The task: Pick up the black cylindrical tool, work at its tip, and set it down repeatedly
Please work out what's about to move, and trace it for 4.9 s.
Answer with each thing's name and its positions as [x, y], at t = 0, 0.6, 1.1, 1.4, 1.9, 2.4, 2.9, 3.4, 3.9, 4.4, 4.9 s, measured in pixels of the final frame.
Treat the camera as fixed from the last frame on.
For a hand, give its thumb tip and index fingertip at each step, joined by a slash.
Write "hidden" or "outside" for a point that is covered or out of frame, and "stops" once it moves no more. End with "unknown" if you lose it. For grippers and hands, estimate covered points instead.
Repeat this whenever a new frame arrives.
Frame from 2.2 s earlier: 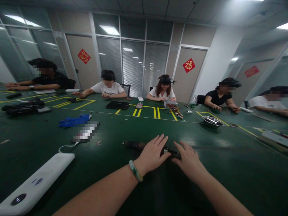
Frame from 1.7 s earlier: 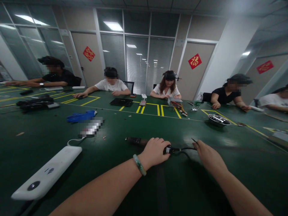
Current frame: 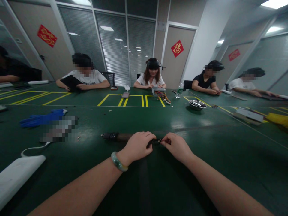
right hand: [163, 142]/[164, 143] [163, 145]/[163, 144] [163, 145]/[163, 145] [163, 145]/[163, 145] [163, 145]/[163, 145] [163, 143]/[163, 143] [162, 143]/[162, 143] [160, 144]/[160, 144] [161, 143]/[160, 144] [160, 142]/[159, 142] [158, 141]/[158, 142]

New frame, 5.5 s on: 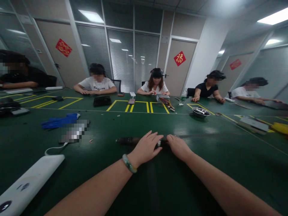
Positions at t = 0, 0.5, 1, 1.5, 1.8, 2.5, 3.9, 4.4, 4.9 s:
black cylindrical electric screwdriver with cord: [139, 141] [180, 141] [223, 141] [223, 141] [223, 141] [223, 141] [223, 141] [208, 138] [195, 134]
left hand: [162, 149]/[165, 138] [162, 152]/[162, 139] [162, 154]/[162, 140] [159, 157]/[162, 143] [159, 158]/[163, 145] [158, 158]/[164, 146] [163, 154]/[162, 140] [164, 154]/[163, 140] [166, 154]/[166, 136]

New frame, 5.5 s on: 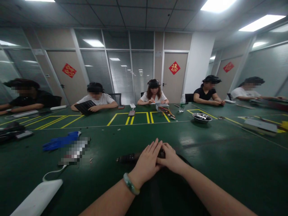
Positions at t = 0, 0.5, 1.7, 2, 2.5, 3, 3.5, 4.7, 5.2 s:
black cylindrical electric screwdriver with cord: [141, 157] [141, 158] [137, 157] [138, 157] [137, 157] [137, 157] [136, 157] hidden [237, 147]
left hand: [163, 164]/[163, 142] [165, 162]/[164, 147] [162, 165]/[162, 159] [161, 163]/[161, 161] [162, 164]/[161, 161] [162, 163]/[161, 161] [161, 163]/[161, 160] [164, 168]/[164, 152] [163, 166]/[164, 153]
right hand: [157, 157]/[157, 143] [199, 175]/[195, 168] [180, 165]/[179, 163] [175, 167]/[174, 167] [169, 160]/[170, 161] [167, 161]/[168, 163] [166, 160]/[166, 162] unknown

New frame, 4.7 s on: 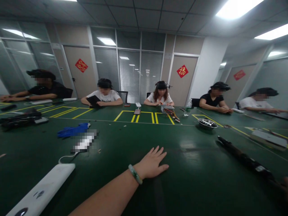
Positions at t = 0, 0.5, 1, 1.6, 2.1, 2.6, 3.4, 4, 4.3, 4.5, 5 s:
black cylindrical electric screwdriver with cord: hidden [243, 155] [243, 155] [243, 155] [236, 152] [230, 150] [142, 153] [145, 155] stops
left hand: [169, 167]/[169, 152] [167, 165]/[169, 153] [163, 176]/[168, 154] [168, 165]/[169, 153] [169, 164]/[169, 153] [169, 165]/[170, 151] [169, 155]/[170, 142] [166, 159]/[167, 152] [167, 162]/[168, 157] [168, 163]/[168, 157] [167, 161]/[167, 158]

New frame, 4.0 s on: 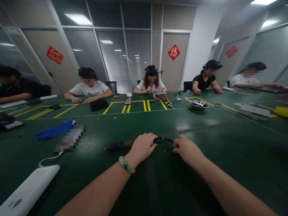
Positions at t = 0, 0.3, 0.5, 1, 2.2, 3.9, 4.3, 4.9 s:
black cylindrical electric screwdriver with cord: [130, 145] [130, 145] [131, 146] [130, 145] [131, 146] hidden [223, 132] [223, 132]
left hand: [157, 145]/[158, 138] [157, 147]/[159, 142] [158, 148]/[158, 143] [158, 146]/[158, 143] [159, 145]/[158, 143] [162, 154]/[162, 137] [162, 155]/[163, 141] [159, 158]/[163, 143]
right hand: [175, 149]/[176, 149] [175, 137]/[175, 137] [171, 143]/[169, 143] [168, 143]/[166, 143] [164, 143]/[163, 144] unknown

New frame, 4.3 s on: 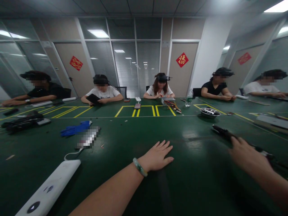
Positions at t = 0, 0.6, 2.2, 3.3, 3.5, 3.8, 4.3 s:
black cylindrical electric screwdriver with cord: [240, 142] [240, 142] [223, 136] [158, 149] [156, 147] [150, 147] [145, 148]
left hand: [174, 160]/[175, 147] [170, 163]/[174, 149] [175, 161]/[175, 145] [175, 156]/[176, 144] [171, 155]/[171, 144] [162, 154]/[163, 146] [160, 155]/[161, 145]

